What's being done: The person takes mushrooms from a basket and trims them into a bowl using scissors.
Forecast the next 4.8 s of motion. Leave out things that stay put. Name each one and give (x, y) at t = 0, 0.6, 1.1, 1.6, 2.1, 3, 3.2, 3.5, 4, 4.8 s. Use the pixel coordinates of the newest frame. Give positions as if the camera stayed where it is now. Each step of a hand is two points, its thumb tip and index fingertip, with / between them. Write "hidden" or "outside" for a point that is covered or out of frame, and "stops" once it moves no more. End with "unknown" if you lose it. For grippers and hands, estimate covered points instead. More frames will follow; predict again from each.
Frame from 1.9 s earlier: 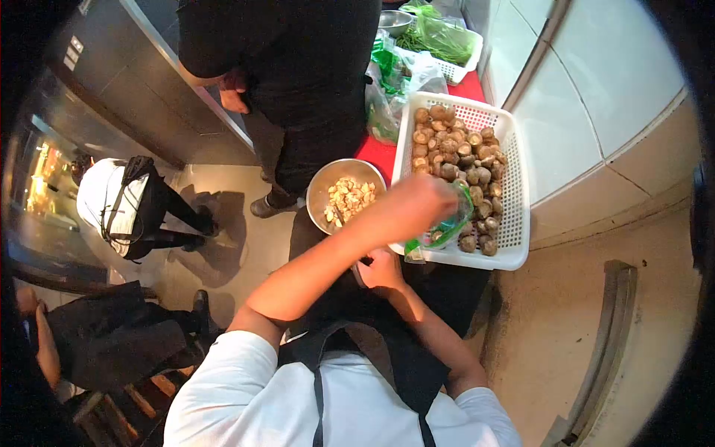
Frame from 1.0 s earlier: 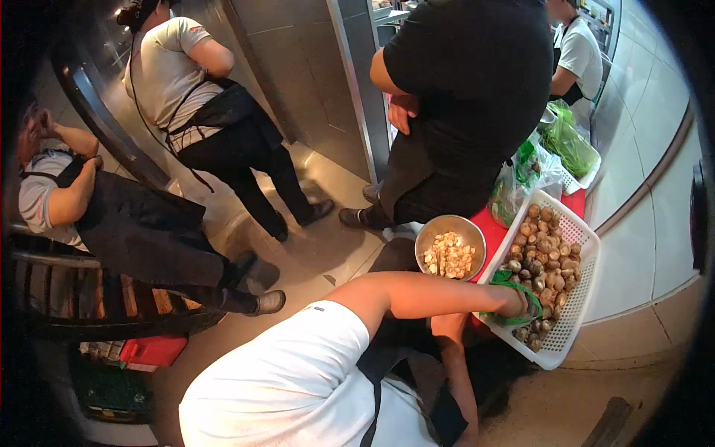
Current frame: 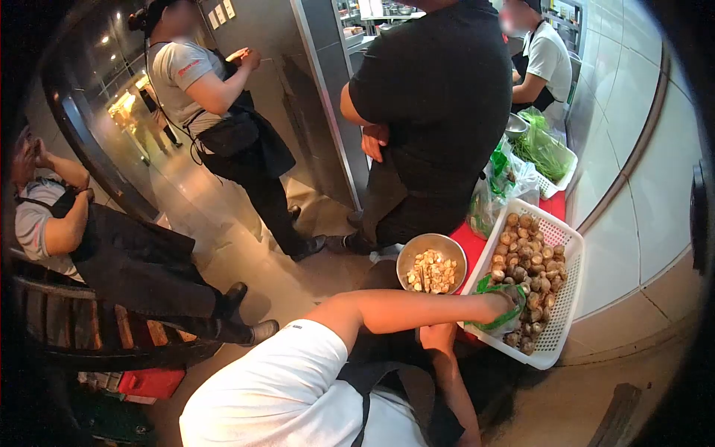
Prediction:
black-handled scissors: (426, 286) (426, 281) (428, 284) (429, 305) (427, 301) (424, 297) (423, 296) (419, 298) (430, 300) (426, 306)
brown shiitake mushroom: hidden hidden hidden (456, 258) (419, 246) (424, 266) (424, 264) (420, 265) (421, 259) (442, 239)
left hand: (485, 320)/(486, 313) (485, 319)/(484, 311) (496, 314)/(501, 310) (459, 266)/(460, 251) (415, 241)/(420, 232) (417, 265)/(422, 257) (419, 263)/(424, 255) (423, 265)/(424, 259) (424, 258)/(422, 251) (444, 243)/(446, 230)

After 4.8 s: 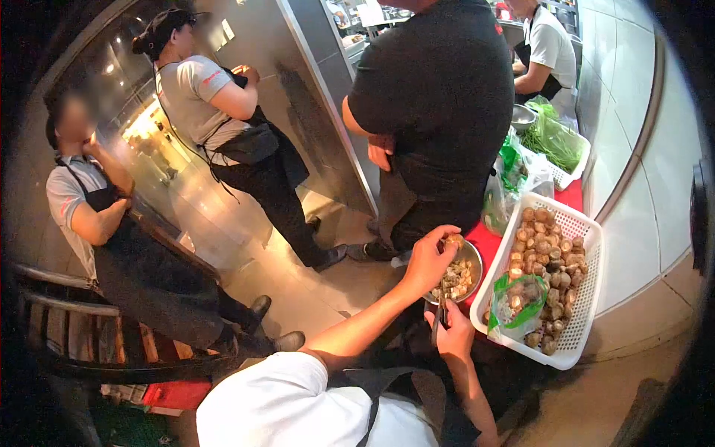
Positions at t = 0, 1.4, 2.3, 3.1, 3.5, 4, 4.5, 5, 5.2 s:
green and clear mushroom bag: (518, 305) (518, 305) (525, 306) (573, 166) (527, 167) (515, 168) (519, 177) stops
left hand: (455, 246)/(457, 233) (464, 246)/(467, 234) (528, 285)/(536, 261) (541, 170)/(553, 165) (520, 180)/(515, 180) (523, 164)/(524, 156) (533, 166)/(520, 159) stops
right hand: (428, 316)/(445, 301) (429, 314)/(447, 300) (433, 321)/(448, 301) (430, 318)/(446, 303) (439, 316)/(453, 304) (437, 322)/(449, 304) (441, 329)/(448, 317) (446, 323)/(451, 315) (446, 322)/(451, 311)

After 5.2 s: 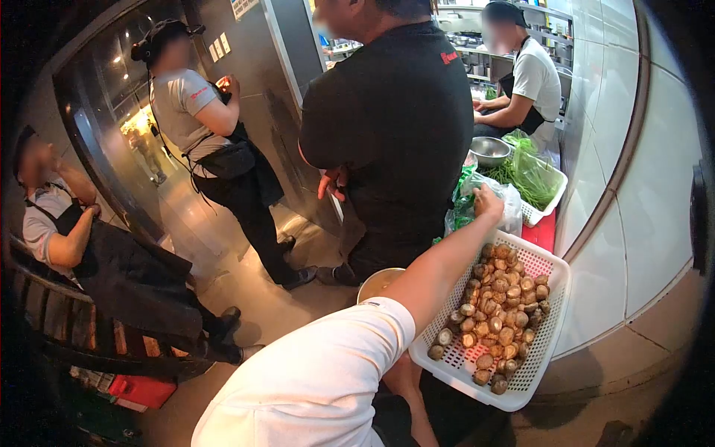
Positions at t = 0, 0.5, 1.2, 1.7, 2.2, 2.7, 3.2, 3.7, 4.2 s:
black-handled scissors: hidden (387, 349) (385, 343) (384, 340) (384, 339) (383, 335) (382, 365) (458, 413) (479, 386)
green and clear mushroom bag: hidden hidden (474, 185) (471, 184) (493, 163) (518, 168) (486, 313) (480, 342) (478, 342)
left hand: (499, 199)/(487, 190) (506, 188)/(505, 184) (493, 194)/(482, 174) (490, 188)/(478, 173) (487, 175)/(486, 165) (492, 172)/(494, 162) (462, 302)/(468, 294) (474, 344)/(491, 324) (485, 326)/(491, 320)
right hand: (384, 350)/(389, 339) (373, 347)/(388, 335) (374, 346)/(387, 333) (374, 345)/(388, 333) (372, 346)/(390, 332) (376, 347)/(390, 332) (371, 376)/(388, 364) (450, 422)/(448, 406) (497, 400)/(460, 375)

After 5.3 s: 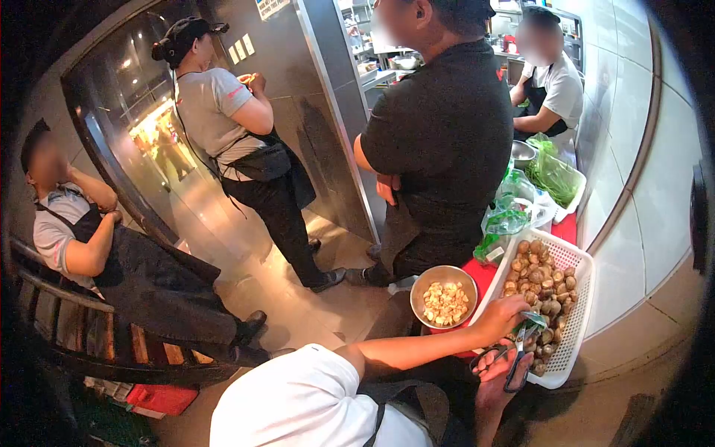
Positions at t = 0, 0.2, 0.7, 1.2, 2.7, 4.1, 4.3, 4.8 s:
black-handled scissors: (514, 349) (523, 347) (520, 354) (529, 346) (565, 345) (523, 345) (522, 350) (525, 354)
left hand: (520, 317)/(526, 309) (518, 327)/(524, 320) (534, 325)/(527, 318) (530, 320)/(521, 323) (527, 317)/(524, 317) (527, 298)/(529, 290) (526, 292)/(527, 286) (528, 293)/(531, 275)
right hand: (536, 355)/(505, 342) (541, 351)/(513, 342) (542, 354)/(517, 346) (544, 347)/(516, 342) (557, 339)/(564, 333) (514, 353)/(529, 340) (515, 359)/(528, 346) (518, 360)/(533, 346)

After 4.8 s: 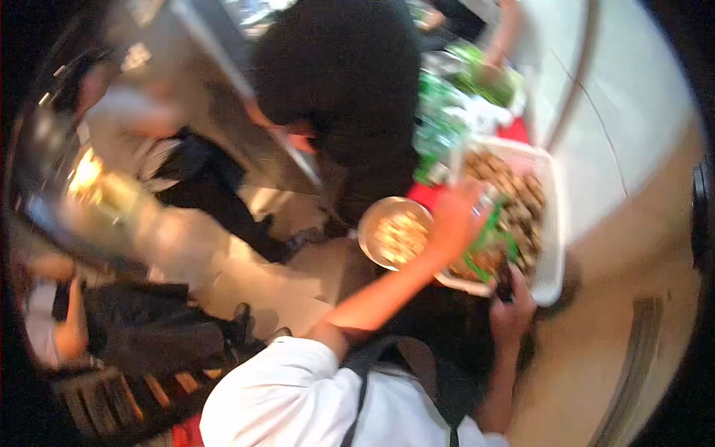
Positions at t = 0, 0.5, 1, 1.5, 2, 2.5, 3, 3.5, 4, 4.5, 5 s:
black-handled scissors: (504, 277) (513, 279) (509, 286) (513, 283) (517, 285) (534, 269) (537, 272) (536, 274) (536, 274) (538, 278) (455, 272)
green and clear mushroom bag: (486, 246) (493, 254) (493, 266) (494, 266) (494, 262) (488, 261) (487, 256) (488, 256) (488, 257) (481, 249) (488, 243)
brown shiitake mushroom: hidden hidden hidden hidden hidden hidden hidden hidden hidden (473, 210) (438, 205)
left hand: (487, 209)/(485, 189) (489, 273)/(491, 258) (476, 282)/(481, 270) (478, 274)/(479, 265) (483, 259)/(495, 241) (478, 251)/(487, 233) (482, 232)/(491, 216) (477, 234)/(488, 216) (476, 238)/(487, 218) (477, 222)/(479, 202) (427, 200)/(446, 198)
right hand: (498, 284)/(510, 266) (499, 280)/(518, 263) (496, 286)/(514, 268) (497, 285)/(516, 267) (501, 283)/(522, 265) (519, 270)/(540, 258) (524, 271)/(543, 258) (523, 274)/(541, 262) (520, 274)/(539, 264) (519, 276)/(538, 266) (436, 285)/(459, 264)

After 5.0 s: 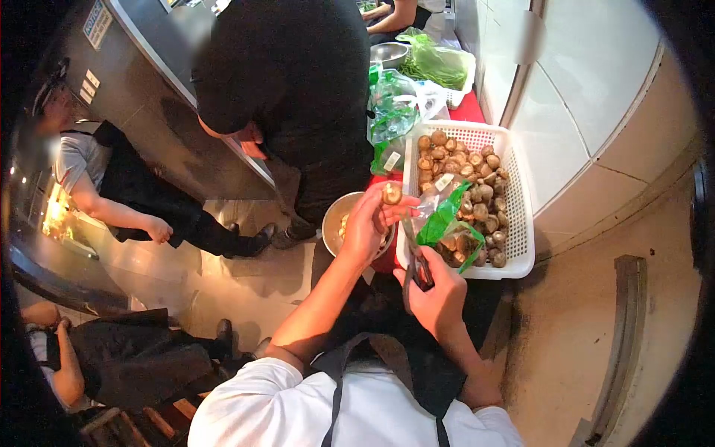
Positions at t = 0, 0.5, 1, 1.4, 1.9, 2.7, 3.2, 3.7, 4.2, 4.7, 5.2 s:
black-handled scissors: (418, 259) (379, 265) (366, 261) (366, 261) (364, 261) (366, 259) (367, 259) (374, 278) (383, 302) (381, 295) (390, 290)
brown shiitake mushroom: (391, 194) (361, 220) (349, 229) (349, 227) (350, 225) (349, 225) (343, 212) hidden hidden hidden hidden
brown shiitake mushroom: hidden hidden hidden hidden hidden hidden hidden hidden hidden (417, 213) (403, 208)
left hand: (379, 190)/(399, 186) (358, 219)/(363, 220) (348, 225)/(357, 229) (351, 223)/(361, 225) (349, 223)/(359, 223) (356, 225)/(361, 221) (351, 214)/(346, 208) (409, 168)/(403, 164) (458, 247)/(461, 237) (411, 226)/(418, 199) (406, 215)/(404, 193)
right hand: (401, 275)/(421, 251) (376, 282)/(390, 252) (366, 283)/(376, 258) (362, 282)/(376, 257) (359, 281)/(376, 255) (361, 277)/(372, 257) (363, 277)/(377, 269) (370, 297)/(381, 284) (375, 304)/(381, 292) (371, 302)/(380, 290) (380, 303)/(389, 286)

